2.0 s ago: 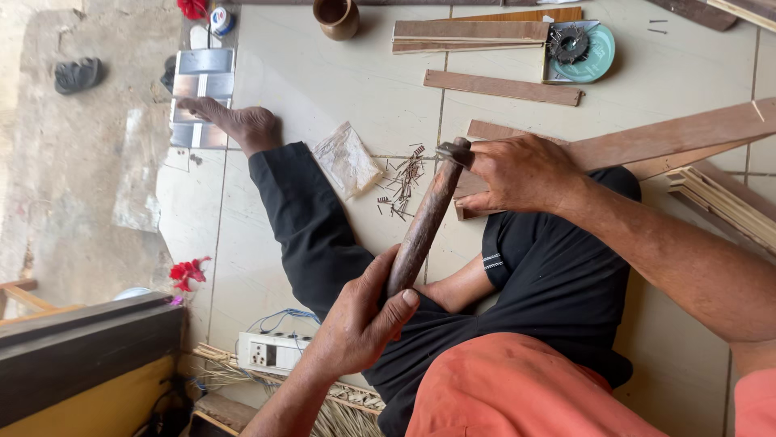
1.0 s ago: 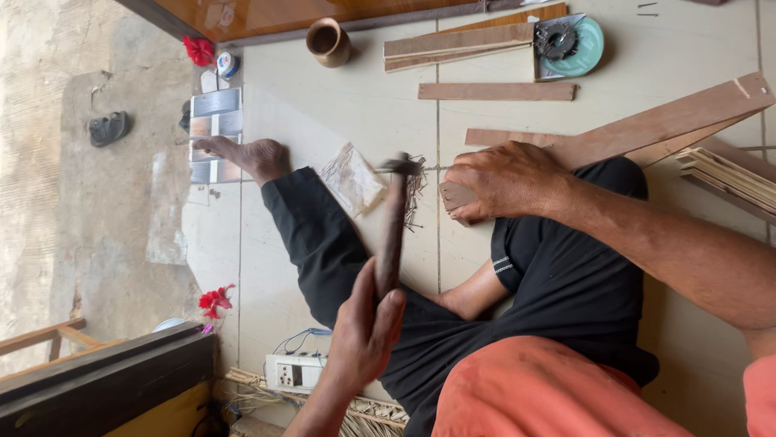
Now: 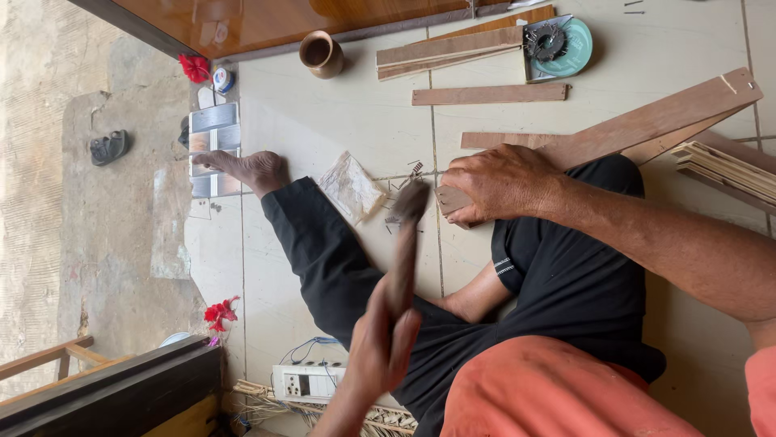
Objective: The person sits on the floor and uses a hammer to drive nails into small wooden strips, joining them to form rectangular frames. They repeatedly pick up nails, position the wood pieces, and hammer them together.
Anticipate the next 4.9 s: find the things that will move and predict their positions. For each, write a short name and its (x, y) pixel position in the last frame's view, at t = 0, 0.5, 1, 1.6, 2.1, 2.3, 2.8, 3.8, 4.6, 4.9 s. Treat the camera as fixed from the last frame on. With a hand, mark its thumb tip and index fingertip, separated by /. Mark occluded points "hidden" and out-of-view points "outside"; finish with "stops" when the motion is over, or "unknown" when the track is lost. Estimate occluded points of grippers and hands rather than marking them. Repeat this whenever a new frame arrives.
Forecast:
wooden-handled hammer: (404, 252) (385, 239) (354, 265) (377, 231) (404, 248) (399, 228) (449, 191) (443, 180) (424, 246) (411, 239)
rectangular wooden frame: (609, 136) (610, 137) (608, 135) (610, 137) (611, 137) (601, 145) (597, 154) (618, 146) (610, 144) (609, 147)
left hand: (408, 319)/(395, 280) (392, 304)/(386, 271) (382, 309)/(369, 264) (388, 291)/(373, 258) (406, 314)/(393, 276) (427, 287)/(412, 263) (483, 253)/(459, 222) (474, 240)/(449, 208) (423, 321)/(411, 276) (409, 317)/(395, 269)
right hand: (456, 225)/(458, 188) (458, 227)/(448, 184) (459, 227)/(455, 185) (459, 234)/(460, 189) (457, 222)/(444, 184) (465, 227)/(453, 187) (483, 212)/(468, 174) (492, 205)/(510, 158) (457, 218)/(473, 168) (448, 221)/(465, 179)

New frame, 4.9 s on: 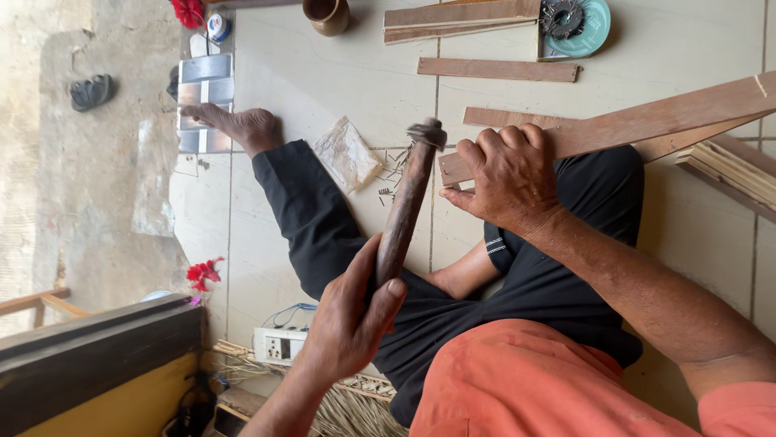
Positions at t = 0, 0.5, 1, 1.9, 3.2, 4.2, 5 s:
wooden-handled hammer: (407, 204) (365, 209) (349, 242) (272, 298) (402, 236) (407, 237) (444, 248)
rectangular wooden frame: (618, 129) (615, 133) (610, 137) (625, 133) (627, 134) (620, 131) (591, 64)
left hand: (399, 282)/(389, 234) (363, 315)/(357, 248) (355, 336)/(350, 270) (359, 323)/(359, 285) (380, 308)/(373, 273) (391, 294)/(380, 257) (458, 274)/(442, 253)
right hand: (445, 193)/(467, 151) (442, 205)/(465, 162) (442, 206)/(465, 164) (439, 205)/(461, 167) (437, 210)/(459, 170) (439, 212)/(460, 173) (584, 46)/outside

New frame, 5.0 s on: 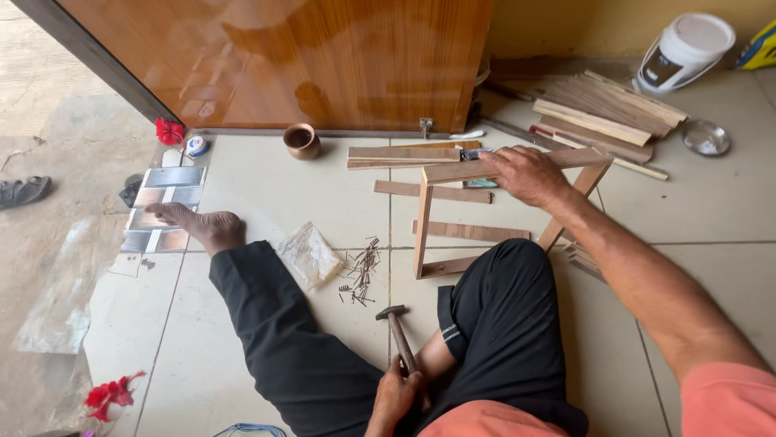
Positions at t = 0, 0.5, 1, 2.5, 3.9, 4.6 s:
rectangular wooden frame: (509, 176) (478, 123) (622, 164) (695, 223) stops
thin plywood strip: (472, 231) (472, 231) (472, 231) (472, 231) (484, 209) (483, 213)
right hand: (495, 177)/(482, 149) (550, 98)/(564, 70) (644, 227)/(652, 224) (510, 226)/(512, 213) (463, 204)/(462, 201) (465, 221)/(456, 215)

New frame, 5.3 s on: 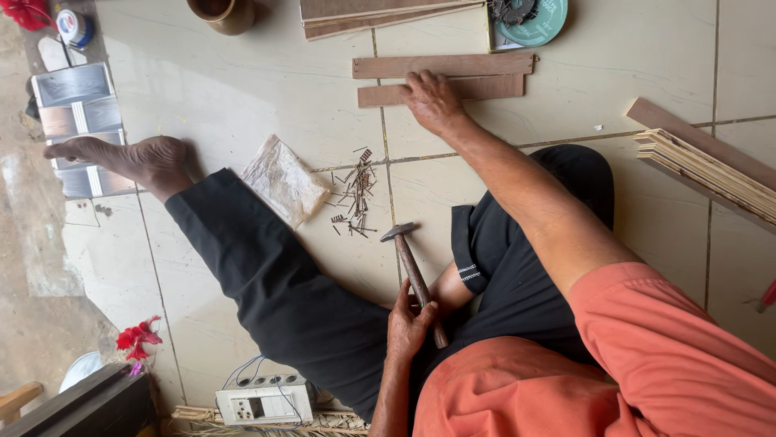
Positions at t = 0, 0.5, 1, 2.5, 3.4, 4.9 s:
wooden-handled hammer: (413, 274) (414, 273) (413, 271) (385, 265) (395, 268) (391, 266)
thin plywood strip: (441, 91) (442, 89) (445, 115) (446, 137) stops
thin plywood strip: (709, 146) (709, 146) (709, 146) (709, 146) (709, 146) (682, 174)
left hand: (434, 303)/(408, 276) (436, 304)/(409, 276) (432, 301)/(406, 277) (405, 289)/(385, 266) (412, 295)/(395, 276) (409, 291)/(394, 273)
right hand: (406, 89)/(395, 75) (411, 89)/(396, 77) (400, 115)/(397, 106) (724, 131)/(760, 107) (763, 175)/outside (679, 190)/(703, 164)

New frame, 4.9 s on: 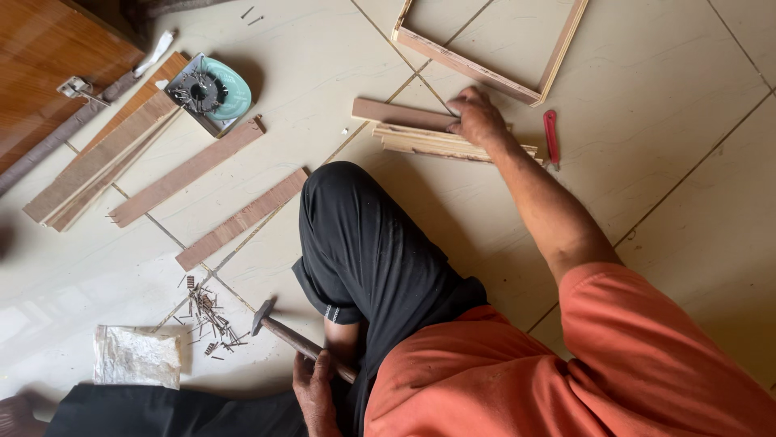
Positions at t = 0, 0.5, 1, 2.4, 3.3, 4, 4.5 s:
wooden-handled hammer: (297, 342) (297, 340) (299, 341) (299, 342) (298, 341) (304, 334) (312, 329)
rectangular wooden frame: (491, 42) (491, 42) (491, 42) (495, 40) (497, 36) (508, 41) (492, 48)
thin plywood strip: (430, 120) (448, 123) (468, 83) (464, 68) (463, 62) (461, 59) (408, 67)
left hand: (324, 351)/(307, 343) (322, 351)/(304, 342) (322, 352)/(303, 346) (325, 351)/(308, 347) (325, 353)/(306, 347) (332, 348)/(311, 341) (340, 340)/(314, 332)
right hand: (445, 128)/(444, 100) (456, 121)/(455, 109) (472, 90)/(476, 71) (473, 81)/(477, 55) (474, 77)/(477, 52) (485, 58)/(481, 53) unknown

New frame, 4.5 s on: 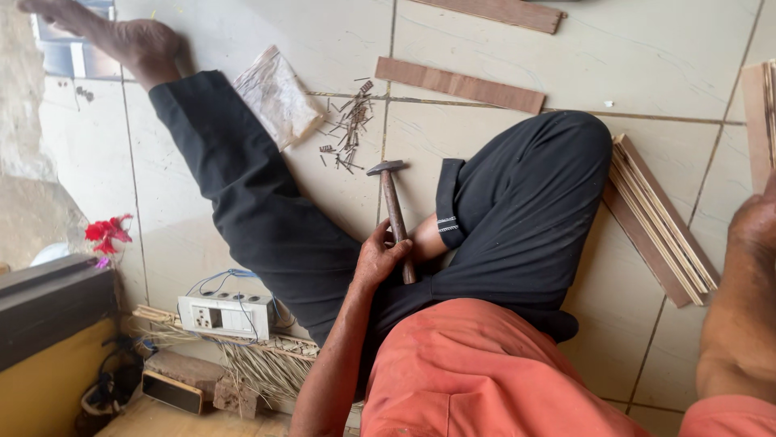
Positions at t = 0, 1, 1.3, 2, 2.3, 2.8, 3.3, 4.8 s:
wooden-handled hammer: (395, 215) (402, 211) (405, 211) stops
rectangular wooden frame: outside (767, 157) stops
thin plywood strip: (735, 110) (639, 21) (465, 59) (463, 78) (470, 79) (493, 91) stops
left hand: (408, 244)/(391, 217) (415, 241)/(396, 215) (419, 240)/(398, 214) (423, 242)/(404, 213) stops

